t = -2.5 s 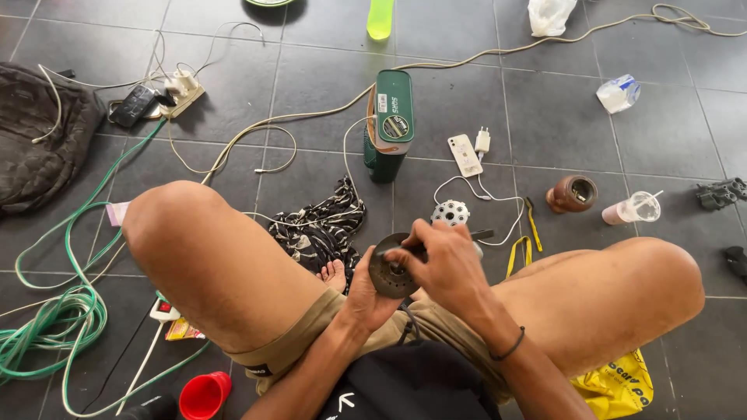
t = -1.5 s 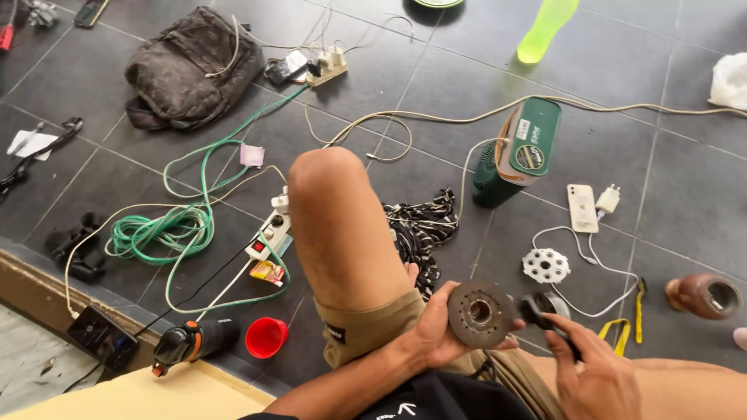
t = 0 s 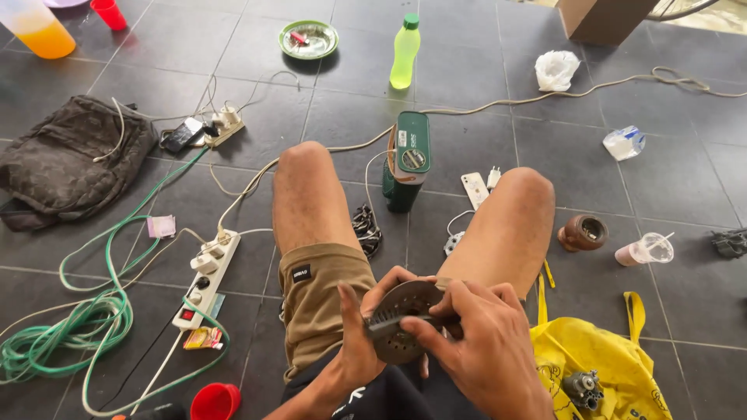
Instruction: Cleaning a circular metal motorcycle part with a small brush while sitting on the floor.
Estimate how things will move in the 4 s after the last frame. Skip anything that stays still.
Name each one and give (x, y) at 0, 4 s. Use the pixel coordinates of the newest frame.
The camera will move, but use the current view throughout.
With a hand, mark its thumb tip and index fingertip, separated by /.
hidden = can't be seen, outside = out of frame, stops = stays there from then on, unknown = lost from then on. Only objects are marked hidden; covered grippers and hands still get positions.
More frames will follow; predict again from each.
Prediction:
left hand: (342, 283)/(426, 291) outside

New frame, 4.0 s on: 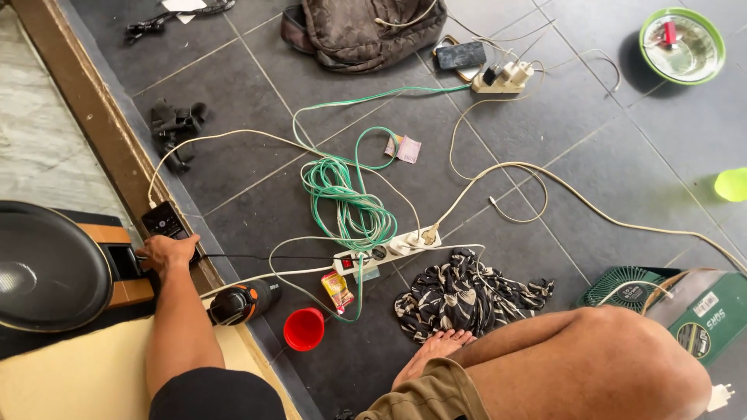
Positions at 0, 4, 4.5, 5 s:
black smartphone with cracked screen: (169, 230) (409, 257) stops

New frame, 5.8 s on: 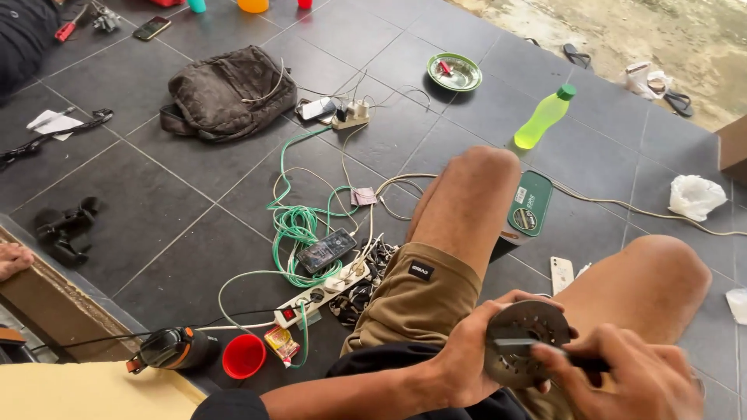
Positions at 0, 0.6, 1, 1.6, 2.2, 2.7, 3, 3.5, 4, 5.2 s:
round perforated metal clutch plate: (528, 344) (531, 343) (507, 329) (466, 325) (491, 355) (489, 346) (487, 346) (494, 360) (515, 369) (517, 378)
small black brush: (554, 355) (581, 334) (539, 327) (499, 313) (560, 328) (556, 332) (505, 346) (540, 345) (563, 339) (558, 350)
left hand: (520, 305)/(555, 307) (528, 296)/(563, 308) (492, 282)/(526, 284) (448, 284)/(491, 278) (482, 310)/(526, 328) (485, 310)/(517, 315) (478, 309)/(512, 311) (486, 315)/(513, 331) (513, 322)/(536, 339) (516, 332)/(540, 351)
right hand: (540, 343)/(577, 361) (572, 329)/(598, 341) (540, 320)/(554, 321) (490, 318)/(534, 324) (536, 323)/(574, 337) (528, 323)/(572, 342) (491, 342)/(524, 350) (530, 314)/(557, 348) (562, 314)/(582, 346) (556, 322)/(581, 354)

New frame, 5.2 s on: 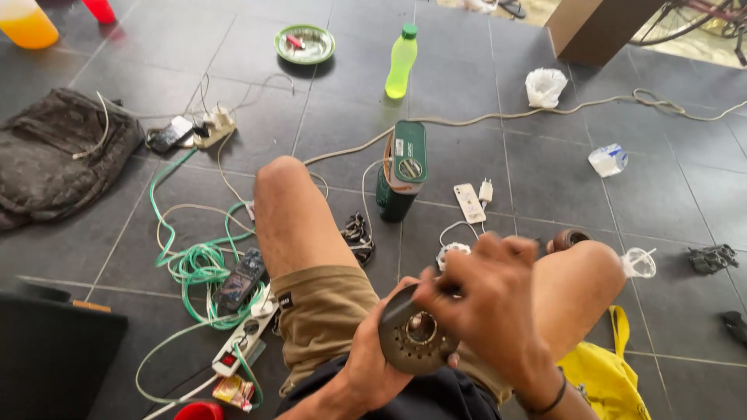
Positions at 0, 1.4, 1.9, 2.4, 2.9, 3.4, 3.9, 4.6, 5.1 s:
round perforated metal clutch plate: (418, 330) (418, 330) (414, 336) (415, 335) (414, 328) (416, 330) (414, 333) (390, 332) (393, 311)
small black brush: (434, 294) (455, 281) (423, 313) (434, 299) (451, 277) (452, 275) (437, 295) (401, 305) (427, 259)
left hand: (405, 290)/(429, 297) (399, 286)/(450, 301) (404, 293)/(430, 301) (406, 292)/(436, 300) (395, 288)/(422, 292) (396, 286)/(449, 294) (397, 292)/(433, 299) (372, 288)/(402, 275) (366, 266)/(403, 265)
right hand: (426, 269)/(452, 288) (455, 251)/(473, 273) (414, 284)/(440, 308) (431, 276)/(448, 306) (444, 253)/(467, 278) (451, 247)/(471, 275) (433, 269)/(459, 297) (401, 267)/(426, 300) (429, 230)/(452, 256)

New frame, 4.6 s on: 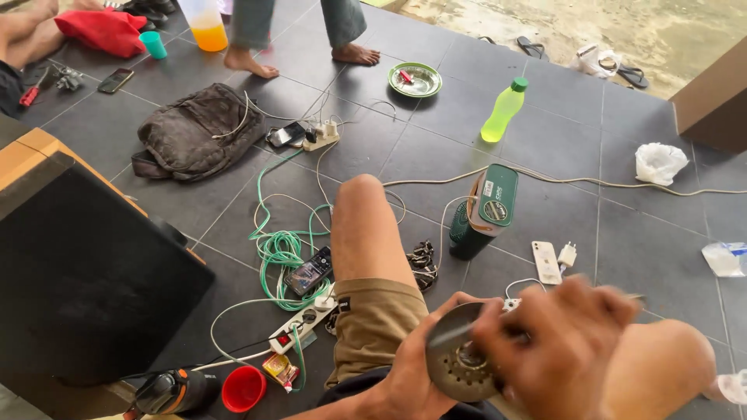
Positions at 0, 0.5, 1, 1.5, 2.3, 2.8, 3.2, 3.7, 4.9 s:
round perforated metal clutch plate: (467, 354) (471, 336) (470, 346) (461, 357) (484, 360) stops
small black brush: (490, 329) (520, 295) (523, 302) (498, 345) (525, 332) (548, 314) (527, 331) stops
left hand: (459, 307)/(490, 304) (454, 286)/(491, 295) (459, 302)/(486, 301) (453, 315)/(480, 320) (470, 316)/(507, 331) (459, 315)/(487, 316) (476, 319)/(507, 334) (469, 320)/(503, 333) (475, 319)/(510, 322)
right hand: (498, 293)/(517, 332) (528, 268)/(547, 299) (513, 275)/(530, 306) (497, 316)/(515, 347) (525, 305)/(544, 340) (547, 287)/(567, 326) (528, 306)/(543, 338) (534, 300)/(550, 334) (534, 299)/(557, 330)

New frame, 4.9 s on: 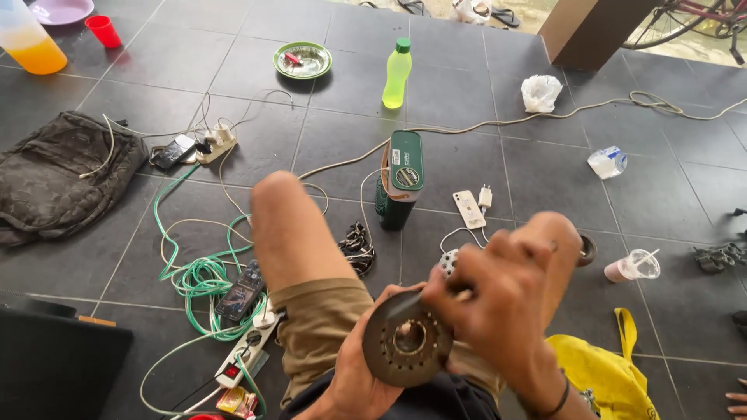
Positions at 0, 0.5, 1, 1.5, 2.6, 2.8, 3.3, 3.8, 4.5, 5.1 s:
round perforated metal clutch plate: (406, 339) (401, 332) (398, 323) (385, 313) (389, 319) (387, 321) (394, 299) (395, 250) (379, 272) (375, 293)
small black brush: (438, 294) (423, 330) (450, 330) (456, 321) (452, 310) (446, 333) (478, 312) (422, 239) (405, 258) (392, 272)
left hand: (390, 301)/(424, 292) (382, 296)/(421, 284) (368, 292)/(410, 269) (347, 284)/(383, 267) (354, 288)/(388, 271) (350, 296)/(388, 274) (371, 279)/(416, 272) (384, 235)/(408, 234) (362, 249)/(392, 253) (357, 269)/(375, 269)
right hand: (435, 265)/(461, 289) (412, 300)/(442, 325) (431, 314)/(462, 329) (438, 305)/(469, 325) (452, 289)/(475, 316) (435, 309)/(457, 332) (497, 323)/(483, 310) (435, 258)/(432, 244) (418, 274)/(418, 258) (405, 291)/(408, 273)

